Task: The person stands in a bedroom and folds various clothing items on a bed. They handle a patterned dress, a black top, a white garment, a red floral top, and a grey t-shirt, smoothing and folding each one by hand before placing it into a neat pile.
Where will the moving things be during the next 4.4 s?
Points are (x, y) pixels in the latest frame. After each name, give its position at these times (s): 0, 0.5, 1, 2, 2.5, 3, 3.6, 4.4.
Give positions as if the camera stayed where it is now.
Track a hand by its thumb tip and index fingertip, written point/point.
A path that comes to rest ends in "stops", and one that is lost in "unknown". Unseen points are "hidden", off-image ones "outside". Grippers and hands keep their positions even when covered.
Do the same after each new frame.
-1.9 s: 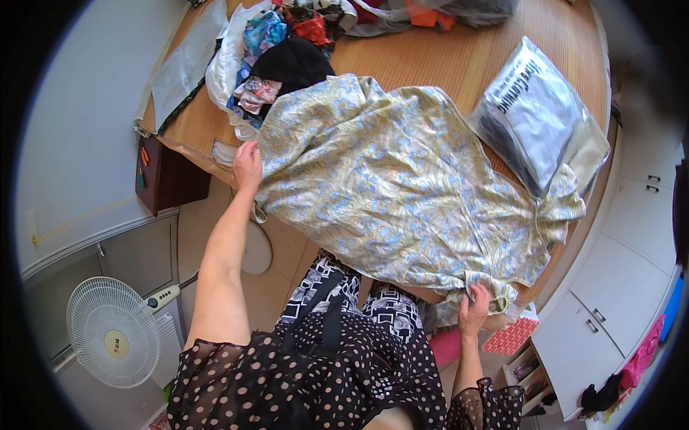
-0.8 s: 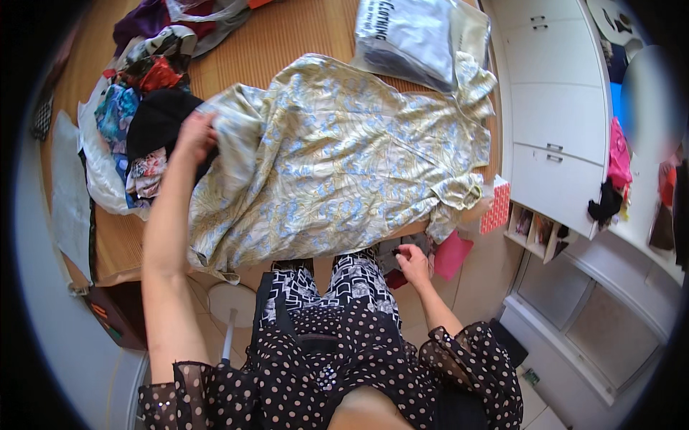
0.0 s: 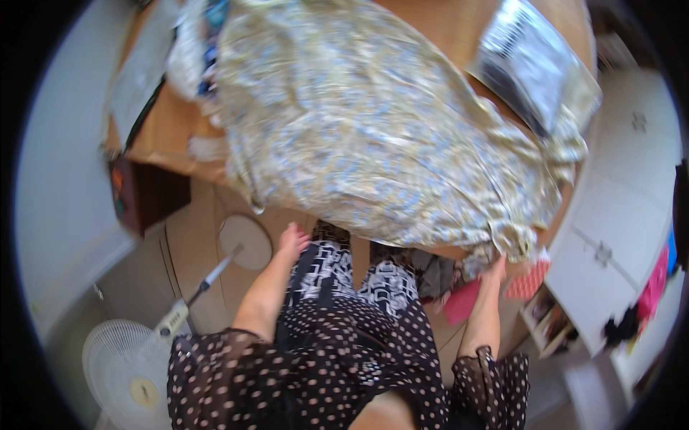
pale yellow and blue patterned dress: (371, 134) (372, 146) (403, 166) (413, 162) (403, 151) (403, 164) (396, 186) (464, 169)
left hand: (291, 221)/(299, 225) (276, 210)/(266, 212) (230, 230)/(233, 224) (176, 249)/(182, 245) (149, 244)/(156, 241) (148, 233)/(156, 232) (158, 222)/(166, 218) (308, 77)/(300, 56)
right hand: (501, 250)/(492, 250) (508, 270)/(503, 265) (514, 284)/(516, 277) (482, 238)/(480, 237) (437, 229)/(419, 216) (469, 249)/(466, 239) (529, 285)/(527, 276) (591, 165)/(583, 155)

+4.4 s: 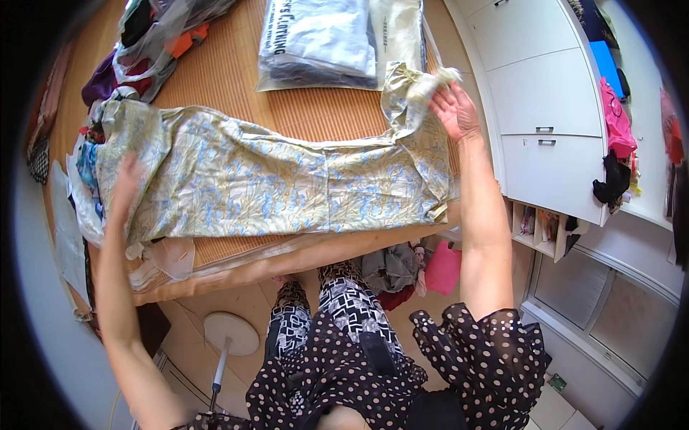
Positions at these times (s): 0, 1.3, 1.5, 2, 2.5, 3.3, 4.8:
pale yellow and blue patterned dress: (280, 185) (294, 184) (293, 188) (295, 190) (291, 190) (272, 171) (251, 181)
left hand: (145, 171)/(139, 156) (238, 238)/(228, 202) (237, 237)/(227, 200) (237, 235)/(226, 198) (238, 234)/(228, 199) (293, 242)/(286, 214) (184, 247)/(169, 246)
right hand: (463, 87)/(454, 84) (459, 141)/(457, 135) (421, 236)/(421, 220) (415, 225)/(412, 213) (431, 227)/(450, 215) (478, 214)/(490, 213) (455, 208)/(464, 188)

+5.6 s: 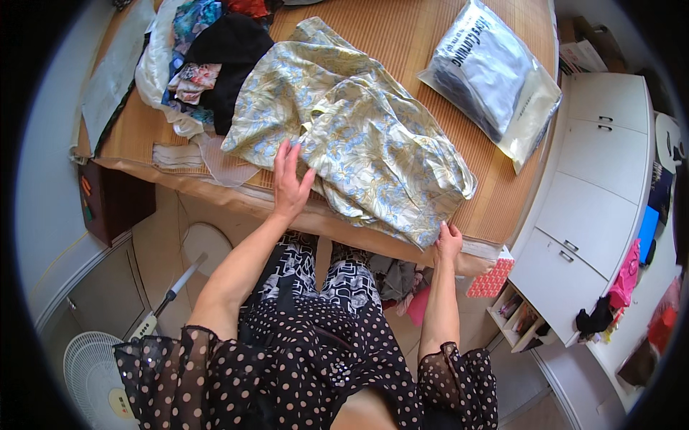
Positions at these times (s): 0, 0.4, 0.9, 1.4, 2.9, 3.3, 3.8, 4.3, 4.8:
pale yellow and blue patterned dress: (355, 134) (348, 135) (343, 135) (328, 130) (347, 164) (352, 160) (343, 172) (343, 177) (345, 191)
left hand: (312, 171)/(297, 145) (353, 152)/(335, 130) (338, 148)/(338, 133) (352, 160)/(349, 130) (324, 212)/(305, 206) (331, 215)/(315, 213) (319, 209)/(298, 208) (307, 202)/(304, 199) (339, 214)/(338, 205)
right hand: (442, 223)/(450, 224) (437, 225)/(449, 222) (436, 221)/(445, 219) (423, 202)/(434, 204) (430, 169)/(445, 163) (425, 163)/(432, 160) (409, 160)/(430, 140) (399, 201)/(406, 190) (383, 210)/(381, 196)

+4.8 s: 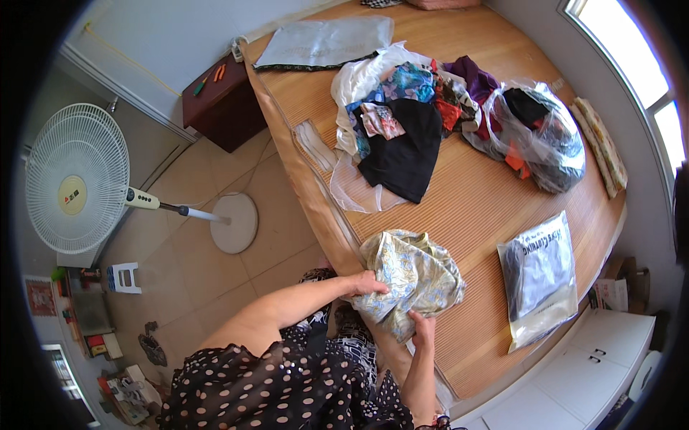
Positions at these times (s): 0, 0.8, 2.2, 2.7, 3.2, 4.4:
pale yellow and blue patterned dress: (409, 277) (297, 48) (318, 75) stops
black garment with floral satin panel: (401, 145) (401, 145) (414, 251) (419, 248) (426, 276) (426, 279)
left hand: (385, 290)/(385, 285) (266, 59)/(273, 65) (388, 207)/(391, 199) (401, 253)/(404, 249) (392, 217)/(396, 196) (384, 221)/(391, 217)
right hand: (410, 312)/(414, 304) (359, 317)/(364, 319) (412, 301)/(421, 305) (410, 265)/(421, 265) (472, 344)/(479, 347) (421, 275)/(435, 277)

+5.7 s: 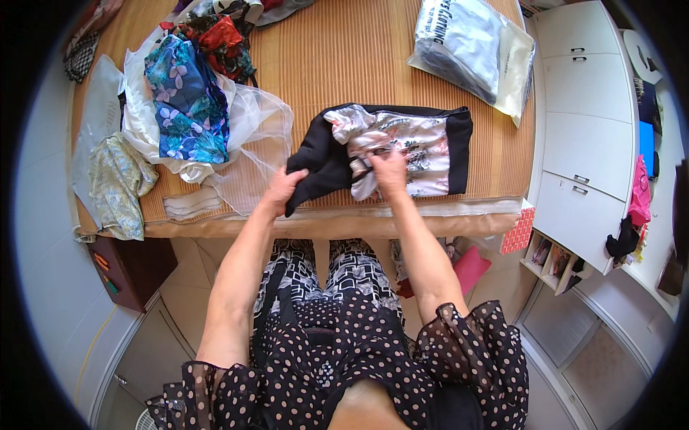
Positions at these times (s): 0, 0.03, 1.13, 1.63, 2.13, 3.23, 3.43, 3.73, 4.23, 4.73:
black garment with floral satin panel: (377, 153) (375, 152) (290, 167) (273, 177) (340, 169) (376, 191) (364, 181) stops
blue floral garment: (188, 102) (188, 102) (188, 102) (188, 102) (188, 102) (188, 102) (180, 106) (183, 100) (201, 104) (210, 102)
left hand: (304, 169)/(308, 160) (300, 168)/(304, 157) (168, 185)/(173, 178) (179, 192)/(180, 174) (287, 194)/(275, 176) (233, 182)/(230, 176) (212, 163)/(210, 154) (201, 145)/(203, 140) (178, 117)/(159, 117) (179, 102)/(161, 102)
right hand: (370, 154)/(376, 146) (378, 151)/(382, 143) (371, 196)/(378, 173) (407, 192)/(413, 185) (408, 173)/(406, 171) (454, 192)/(460, 189) (470, 205)/(478, 201) (375, 201)/(378, 194) (297, 180)/(297, 179) (322, 200)/(321, 199)

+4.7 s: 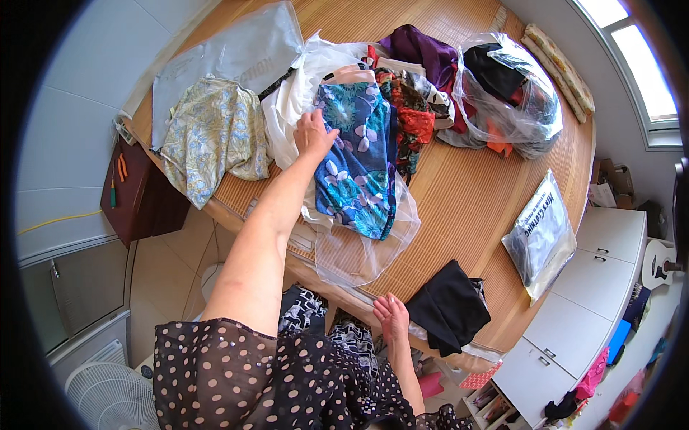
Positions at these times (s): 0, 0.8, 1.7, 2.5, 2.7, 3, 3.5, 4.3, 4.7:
blue floral garment: (355, 156) (406, 268) (479, 305) (447, 305) stops
pale pink garment with black print: (350, 75) (350, 75) (350, 75) (350, 75) (350, 75) (352, 119) (295, 128) (196, 141) (196, 141)
white sheer garment: (289, 118) (289, 118) (289, 118) (289, 118) (289, 118) (289, 118) (289, 118) (330, 173) (318, 186)
left hand: (335, 132)/(320, 115) (392, 316)/(409, 309) (437, 278)/(443, 259) (363, 255)/(362, 247) (344, 198)/(340, 187) (371, 176)/(370, 148) (278, 145)/(281, 137) (294, 166)/(274, 156) (269, 216)/(275, 211)
right hand: (392, 299)/(388, 295) (448, 303)/(437, 284) (498, 338)/(510, 329) (444, 311)/(452, 303) (414, 283)/(420, 275) stops

